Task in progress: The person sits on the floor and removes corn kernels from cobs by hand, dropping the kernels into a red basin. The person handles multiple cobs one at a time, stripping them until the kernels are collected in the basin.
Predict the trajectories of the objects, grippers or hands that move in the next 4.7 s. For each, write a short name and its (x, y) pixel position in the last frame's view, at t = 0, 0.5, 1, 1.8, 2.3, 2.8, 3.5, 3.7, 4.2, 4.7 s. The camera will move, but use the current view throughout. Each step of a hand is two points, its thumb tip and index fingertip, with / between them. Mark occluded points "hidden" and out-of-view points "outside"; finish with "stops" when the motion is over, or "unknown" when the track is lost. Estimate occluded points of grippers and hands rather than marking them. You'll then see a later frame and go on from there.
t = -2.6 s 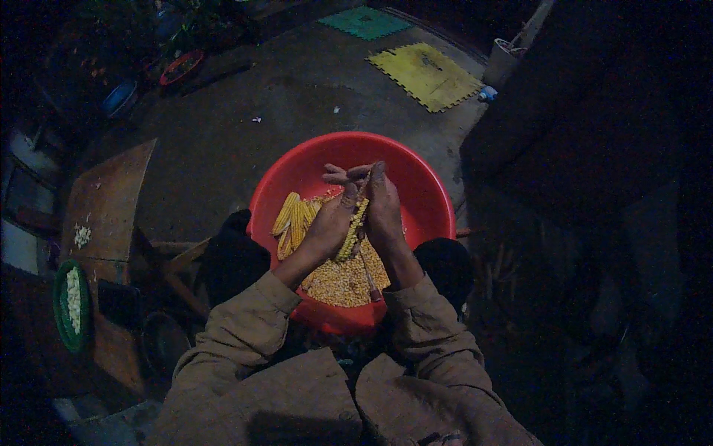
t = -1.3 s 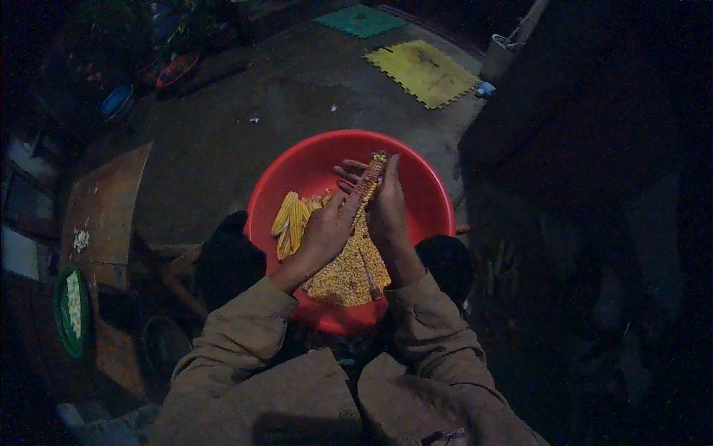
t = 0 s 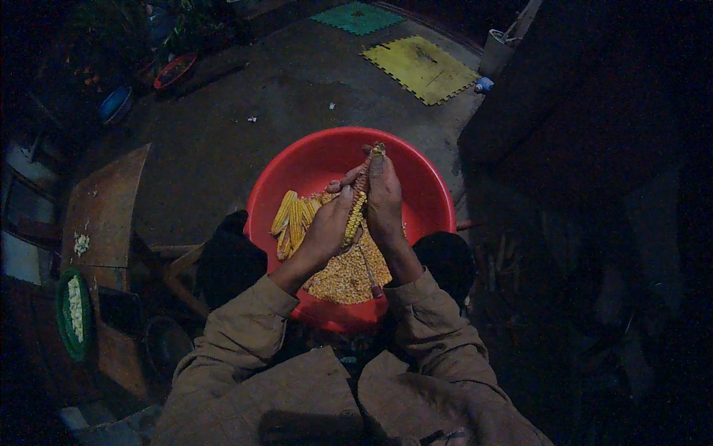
corn cob with reddish core: (361, 195) (368, 185) (328, 190) (320, 210) (306, 199) (303, 194) (300, 197) (307, 197) (411, 206) (502, 226)
left hand: (349, 188)/(365, 208) (342, 193)/(345, 197) (319, 155)/(333, 160) (289, 145)/(292, 172) (264, 139)/(269, 164) (253, 139)/(255, 164) (255, 150)/(257, 168) (264, 146)/(268, 163) (265, 144)/(277, 140) (265, 129)/(276, 127)
right hand: (375, 158)/(364, 155) (375, 158)/(358, 156) (337, 189)/(329, 195) (337, 195)/(319, 212) (328, 209)/(333, 209) (343, 198)/(330, 215) (325, 230)/(322, 224) (335, 229)/(335, 212) (417, 201)/(405, 205) (453, 192)/(444, 187)

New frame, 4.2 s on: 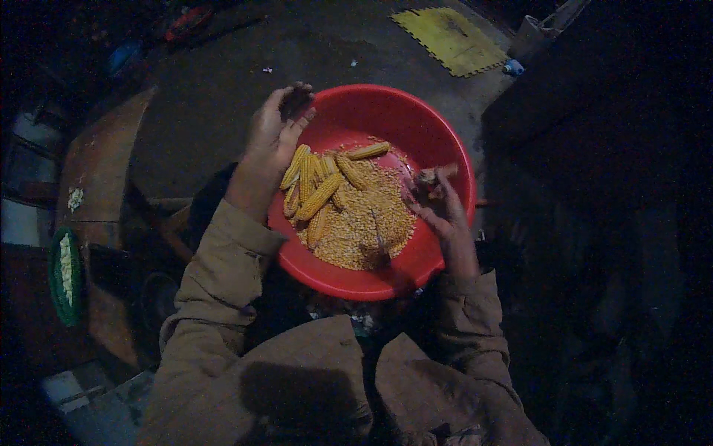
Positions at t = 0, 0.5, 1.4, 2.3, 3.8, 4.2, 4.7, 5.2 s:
corn cob with reddish core: (436, 175) (522, 212) hidden hidden hidden hidden hidden hidden
yellow corn cob: (320, 196) (320, 196) (326, 176) (361, 134) (402, 117) (406, 117) (408, 123) (420, 115)
left hand: (285, 89)/(298, 85) (286, 73)/(299, 72) (296, 86)/(307, 86) (363, 113)/(366, 119) (369, 110)/(382, 110) (381, 115)/(386, 99) (386, 132)/(389, 106) (389, 124)/(399, 112)
right hand: (441, 170)/(428, 173) (478, 168)/(467, 161) (345, 188)/(342, 196) (361, 171)/(347, 183) (369, 159)/(362, 156) (378, 157)/(368, 158) (387, 151)/(373, 155) (379, 165)/(372, 159)

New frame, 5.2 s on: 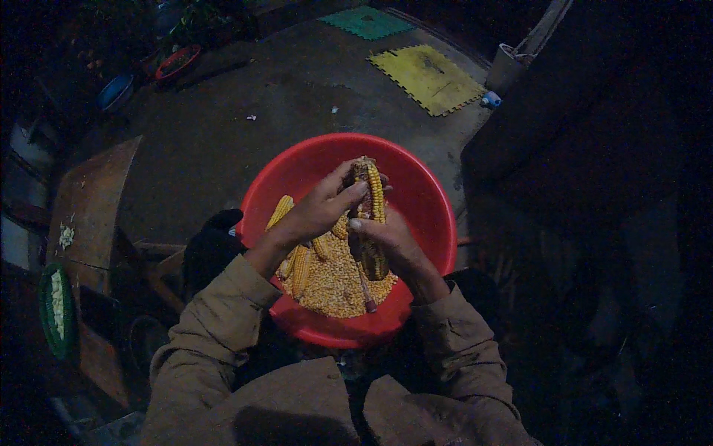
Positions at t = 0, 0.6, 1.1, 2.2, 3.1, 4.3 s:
yellow corn cob: (371, 216) (366, 210) (362, 197) (369, 207) (365, 218) (366, 222)
left hand: (365, 181)/(375, 166) (369, 184)/(363, 157) (374, 190)/(362, 160) (371, 180)/(368, 152) (360, 168)/(368, 155) (369, 182)/(370, 159)

